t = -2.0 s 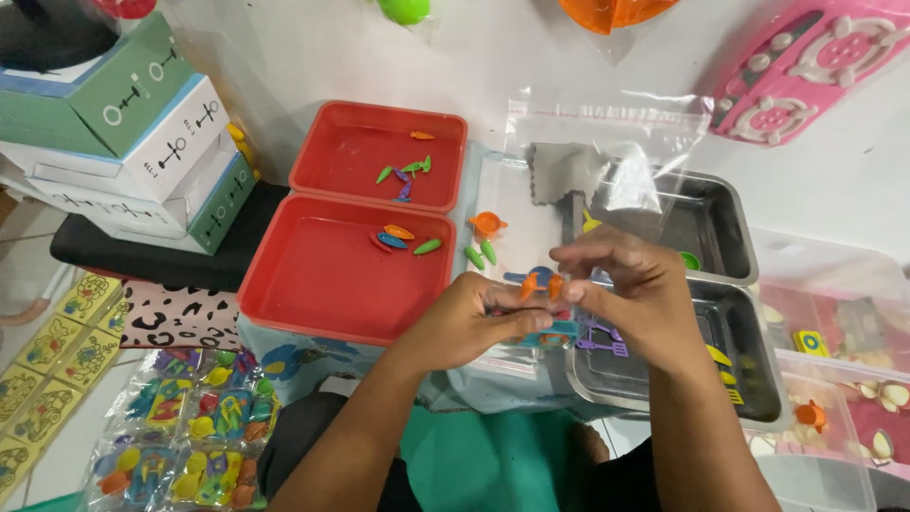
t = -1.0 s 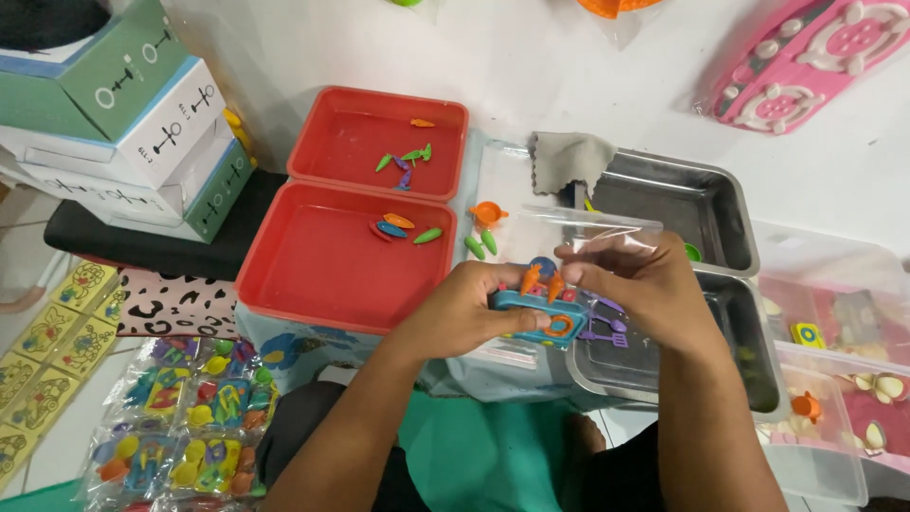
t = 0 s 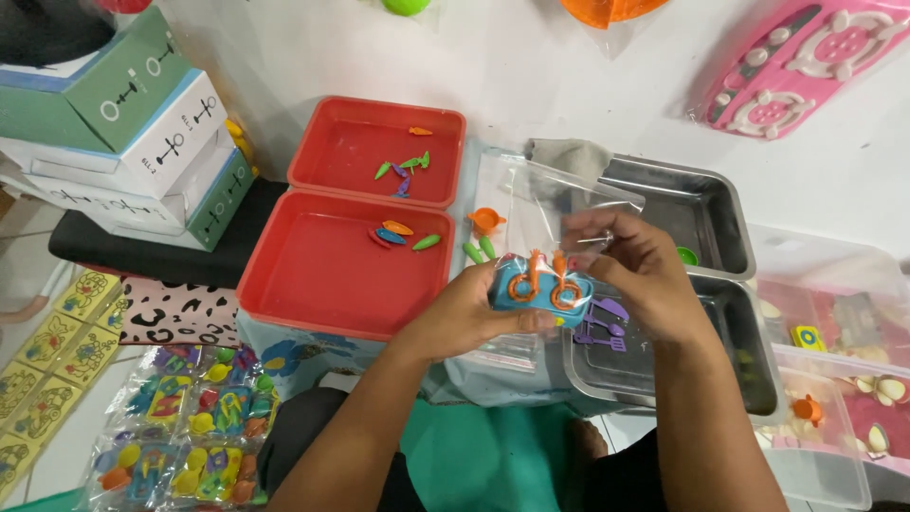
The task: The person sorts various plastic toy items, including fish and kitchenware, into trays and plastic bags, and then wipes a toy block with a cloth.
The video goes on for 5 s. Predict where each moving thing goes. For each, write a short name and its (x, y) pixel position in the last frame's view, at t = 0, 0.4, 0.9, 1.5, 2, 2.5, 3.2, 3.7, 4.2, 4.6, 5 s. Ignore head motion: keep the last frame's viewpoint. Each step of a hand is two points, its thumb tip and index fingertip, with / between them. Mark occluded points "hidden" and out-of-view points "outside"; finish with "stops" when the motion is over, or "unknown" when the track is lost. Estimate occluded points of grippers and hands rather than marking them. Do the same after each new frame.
clear plastic bag: (557, 239) (540, 247) (539, 239) (544, 221) (486, 272) (483, 272) (496, 283) (509, 288) (503, 285) (508, 271) (503, 258)
blue toy stove: (543, 292) (536, 294) (535, 285) (534, 272) (488, 332) (485, 330) (490, 332) (497, 325) (494, 327) (496, 329) (489, 333)
pair of small orange toy food pieces: (547, 266) (531, 284) (522, 278) (521, 275) (477, 340) (471, 338) (478, 341) (485, 332) (481, 334) (482, 338) (473, 343)
pair of green toy vegetables: (481, 250) (481, 250) (481, 250) (481, 250) (481, 250) (527, 232) (606, 201) (571, 225) (545, 238) (534, 211) (510, 216)
left hand: (544, 328)/(542, 295) (548, 328)/(539, 292) (528, 290)/(528, 282) (523, 259)/(509, 223) (479, 223)/(487, 196) (487, 224)/(493, 213) (497, 241)/(500, 222) (531, 275)/(532, 245) (523, 262)/(528, 235) (503, 241)/(518, 226) (495, 232)/(505, 200)
right hand: (579, 260)/(572, 221) (554, 280)/(561, 233) (552, 270)/(553, 240) (547, 281)/(546, 256) (527, 333)/(512, 276) (530, 231)/(531, 233) (627, 207)/(637, 182) (573, 248)/(605, 225) (563, 245)/(576, 241) (511, 297)/(515, 261) (497, 313)/(493, 296)

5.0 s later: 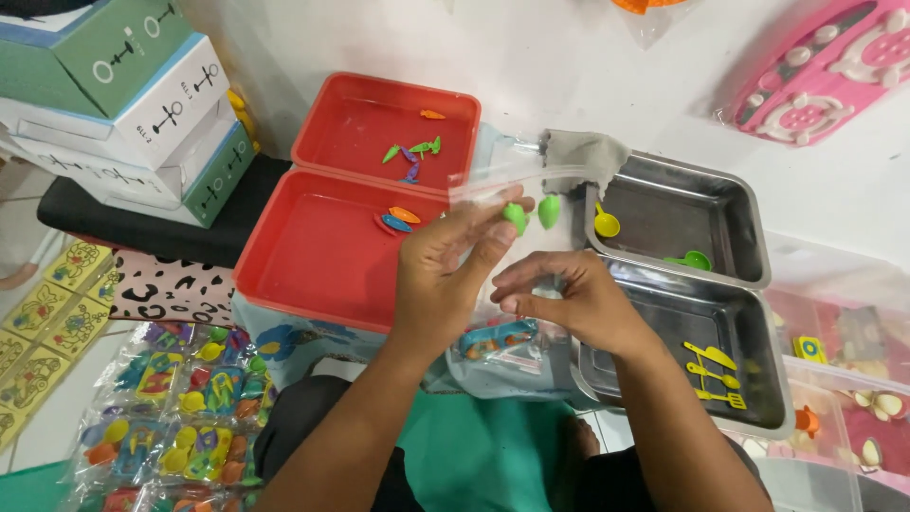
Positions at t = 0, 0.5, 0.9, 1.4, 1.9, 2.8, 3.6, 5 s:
clear plastic bag: (515, 256) (562, 251) (691, 167) (634, 178) (596, 180) (586, 193) (574, 183) (510, 262)
blue toy stove: (498, 338) (523, 305) (555, 311) (546, 302) (545, 289) (545, 283) (538, 274) (506, 320)
pair of small orange toy food pieces: (481, 348) (511, 322) (530, 305) (525, 298) (520, 285) (521, 279) (516, 273) (489, 331)
pair of green toy vegetables: (532, 215) (579, 249) (632, 260) (603, 271) (592, 266) (577, 285) (576, 286) (522, 328)
left hand: (511, 230)/(522, 195) (545, 352)/(548, 192) (549, 335)/(554, 301) (544, 326)/(543, 299) (549, 316)/(543, 284) (555, 304)/(553, 270) (550, 289)/(548, 254) (499, 225)/(507, 188)
right hand: (503, 312)/(500, 294) (561, 284)/(559, 264) (651, 242)/(644, 185) (612, 252)/(612, 240) (622, 236)/(623, 217) (577, 259)/(589, 223) (576, 251)/(575, 238) (522, 333)/(513, 308)

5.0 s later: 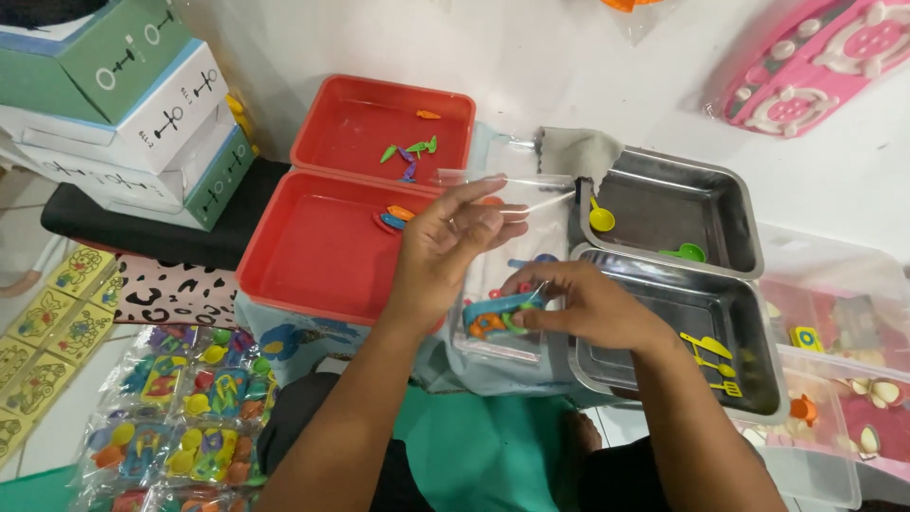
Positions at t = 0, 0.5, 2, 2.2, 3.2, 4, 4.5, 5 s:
clear plastic bag: (506, 256) (504, 262) (505, 288) (507, 285) (493, 251) (560, 161) (565, 148) (535, 139)
blue toy stove: (503, 313) (499, 334) (497, 324) (497, 326) (492, 322) (550, 282) (525, 258) (496, 247)
pair of small orange toy food pieces: (486, 324) (483, 343) (479, 332) (481, 334) (477, 330) (530, 293) hidden hidden
pair of green toy vegetables: (518, 317) (513, 328) (513, 319) (514, 320) (513, 324) (573, 285) (542, 265) (510, 251)
orange toy pot: (491, 205) hidden (549, 232) (539, 245) (511, 307) (533, 231) (512, 226) (488, 214)
left hand: (494, 219)/(502, 184) (497, 219)/(508, 195) (537, 263)/(533, 232) (542, 276)/(547, 233) (497, 222)/(517, 182) (549, 283)/(547, 241) (537, 258)/(528, 221) (506, 230)/(498, 209)
right hand: (519, 327)/(510, 302) (563, 253)/(553, 231) (554, 244)/(573, 230) (544, 256)/(558, 241) (501, 320)/(495, 288) (571, 252)/(567, 210) (536, 294)/(542, 220) (557, 280)/(540, 249)

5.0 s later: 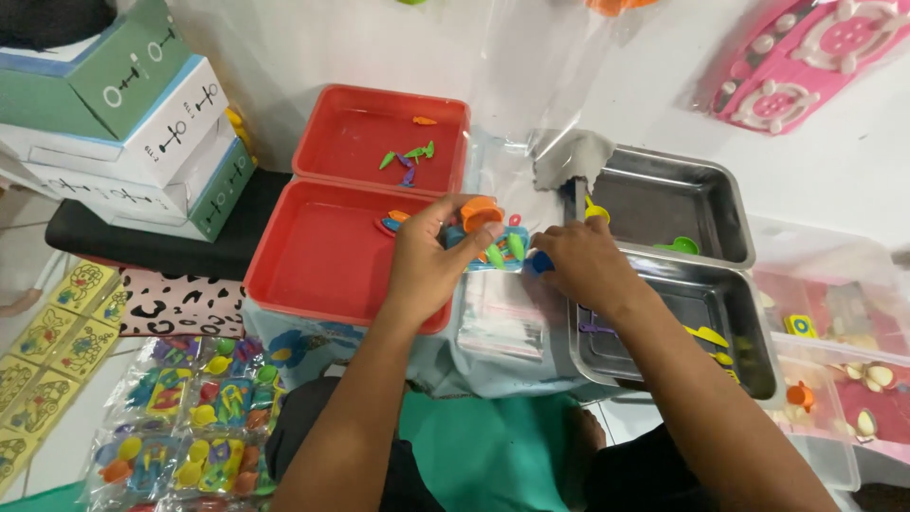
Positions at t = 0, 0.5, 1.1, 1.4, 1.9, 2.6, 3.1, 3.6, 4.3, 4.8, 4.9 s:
clear plastic bag: (523, 142) (566, 158) (556, 228) (508, 205) (524, 233) (553, 249) (571, 252) (555, 245) (525, 212) (577, 165) (562, 170)
blue toy stove: (491, 247) (524, 272) (562, 321) (520, 310) (504, 305) (543, 296) (540, 294) (538, 291) (508, 301) (535, 280) (537, 276)
pair of small orange toy food pieces: hidden hidden (541, 325) (505, 316) (488, 314) hidden hidden hidden (490, 303) (515, 284) (517, 281)
pair of green toy vegetables: (505, 250) (537, 278) (579, 324) (533, 312) (518, 303) (555, 293) hidden hidden (526, 302) (553, 282) (555, 282)
orange toy pot: (482, 216) (512, 246) (537, 290) (500, 287) (492, 290) hidden hidden hidden (496, 278) (527, 256) (523, 258)
blue toy frying pan: (540, 262) (684, 193) (591, 312) (551, 324) (614, 240) (627, 218) (618, 246) (571, 243) (535, 275) (566, 256) (565, 260)
left hand: (499, 231)/(491, 211) (531, 264)/(529, 228) (558, 297)/(557, 273) (519, 261)/(512, 244) (521, 238)/(531, 229) (558, 261)/(569, 242) (572, 278)/(582, 252) (551, 247)/(560, 234) (524, 250)/(505, 165) (537, 247)/(540, 211) (521, 223)/(537, 206)
right hand: (552, 279)/(535, 249) (694, 188)/(690, 165) (604, 306)/(592, 306) (555, 322)/(551, 324) (636, 224)/(627, 213) (687, 232)/(720, 220) (643, 244)/(656, 217) (619, 253)/(626, 194) (526, 291)/(518, 264) (573, 238)/(566, 227) (573, 243)/(567, 231)

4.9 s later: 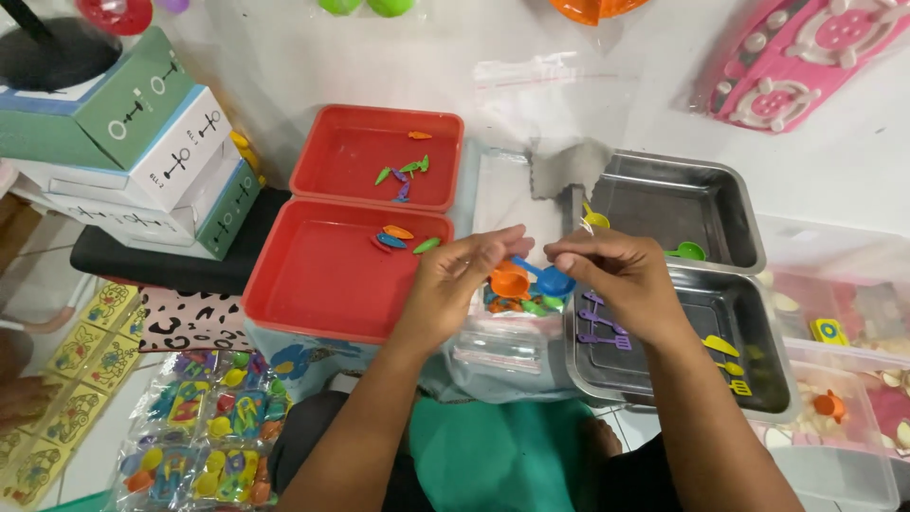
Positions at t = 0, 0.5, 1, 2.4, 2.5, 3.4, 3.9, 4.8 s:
clear plastic bag: (543, 192) (526, 238) (524, 260) (523, 234) (524, 237) (511, 269) (517, 262) (537, 262)
blue toy stove: (523, 299) (515, 282) (518, 287) (533, 278) (528, 281) (526, 295) (515, 293) (528, 295)
pair of small orange toy food pieces: (503, 304) hidden hidden (509, 285) (510, 289) (512, 300) hidden hidden
pair of green toy vegetables: (542, 304) (541, 298) (541, 293) (549, 275) (550, 279) (546, 282) hidden hidden
orange toy pot: (509, 280) (498, 270) (505, 273) (496, 234) (500, 236) (491, 253) (509, 262) (524, 275)
blue toy frying pan: (553, 280) (542, 272) (548, 274) (546, 229) (552, 233) (528, 244) hidden hidden
left hand: (501, 248)/(520, 228) (494, 247)/(498, 225) (506, 251)/(497, 223) (511, 266)/(504, 242) (520, 268)/(513, 242) (403, 253)/(504, 208) (445, 252)/(530, 205) (499, 240)/(552, 234)
right hand: (561, 263)/(555, 251) (571, 249)/(572, 240) (573, 248)/(585, 228) (665, 243)/(576, 238) (577, 293)/(568, 250) (552, 274)/(598, 209) (490, 301)/(499, 223) (525, 295)/(506, 233)

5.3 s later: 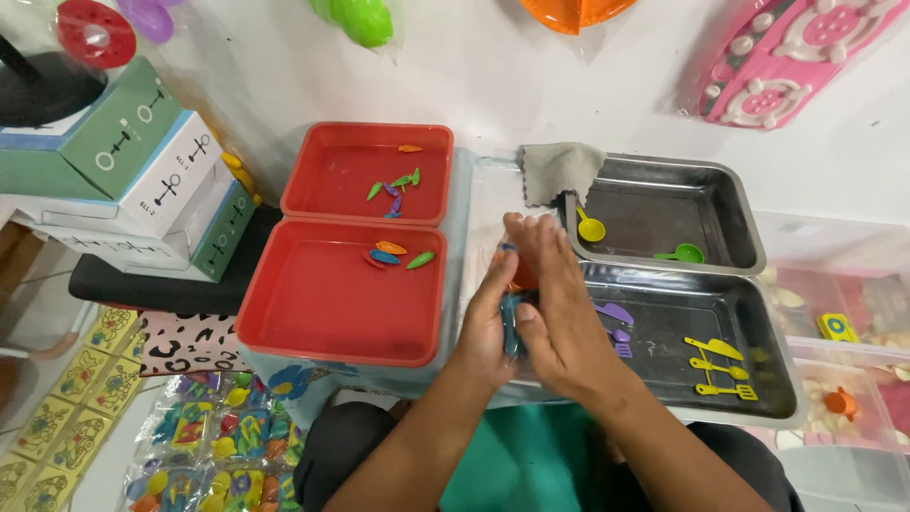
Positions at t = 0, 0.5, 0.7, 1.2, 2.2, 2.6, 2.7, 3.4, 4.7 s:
clear plastic bag: (515, 292) (506, 271) (510, 275) (503, 318) (217, 295) outside outside outside hidden
blue toy stove: (512, 324) (523, 303) (532, 301) (532, 328) (231, 298) outside outside outside hidden
pair of small orange toy food pieces: hidden (512, 316) (518, 316) (523, 354) hidden hidden hidden hidden hidden
pair of green toy vegetables: hidden (544, 286) (550, 284) (534, 315) (250, 277) outside outside outside hidden
orange toy pot: (522, 273) (491, 270) (493, 276) (477, 339) (158, 297) outside outside outside hidden
blue toy frying pan: hidden (525, 250) (526, 253) (495, 304) outside outside outside outside hidden
left hand: (495, 250)/(535, 252) (468, 253)/(481, 203) (440, 236)/(458, 215) (478, 259)/(482, 253) (212, 332)/(193, 289) outside outside outside (590, 307)/(578, 250)
right hand: (521, 305)/(529, 219) (536, 309)/(532, 275) (543, 310)/(545, 286) (540, 340)/(533, 312) (575, 257)/(556, 226) (444, 431)/(422, 401) (404, 486)/(380, 447) (412, 402)/(398, 373) (735, 300)/(770, 247)

